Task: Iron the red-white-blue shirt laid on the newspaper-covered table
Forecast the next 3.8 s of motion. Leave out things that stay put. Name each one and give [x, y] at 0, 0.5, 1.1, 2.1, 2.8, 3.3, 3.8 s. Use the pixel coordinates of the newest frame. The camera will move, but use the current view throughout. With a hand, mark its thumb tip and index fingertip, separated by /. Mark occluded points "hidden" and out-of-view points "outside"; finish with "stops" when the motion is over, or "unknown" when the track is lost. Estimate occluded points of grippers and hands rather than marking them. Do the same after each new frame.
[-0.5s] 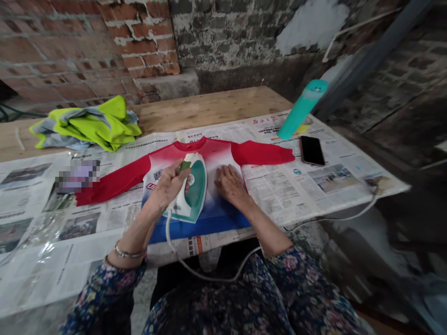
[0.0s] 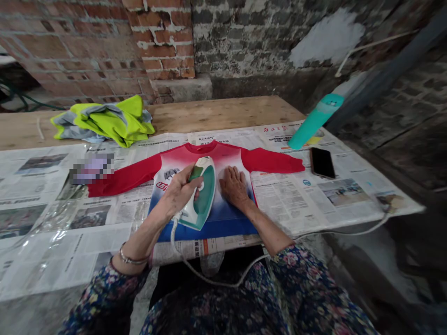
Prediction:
teal and white electric iron: [198, 193] [214, 168] [206, 192] [203, 190] [206, 168] [203, 173] hidden
left hand: [206, 179]/[201, 180] [220, 146]/[220, 149] [215, 173]/[214, 172] [210, 171]/[209, 172] [208, 148]/[209, 149] [204, 152]/[206, 152] unknown

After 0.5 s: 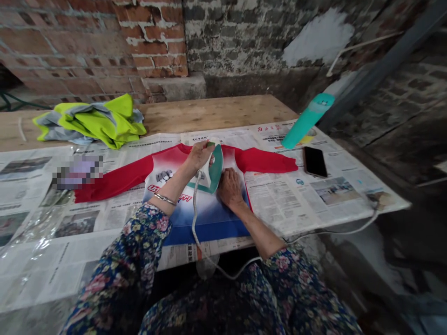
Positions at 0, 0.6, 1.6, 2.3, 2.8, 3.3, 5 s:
teal and white electric iron: [207, 169] [199, 195] [196, 193] [199, 170] [196, 175] hidden [157, 206]
left hand: [213, 147]/[213, 150] [208, 175]/[207, 175] [203, 173]/[201, 174] [201, 149]/[201, 150] [196, 153]/[198, 153] unknown
right hand: [221, 180]/[217, 173] [222, 180]/[218, 173] [224, 183]/[219, 173] [224, 184]/[219, 173] [224, 181]/[219, 174] [223, 182]/[218, 172] [154, 193]/[158, 188]

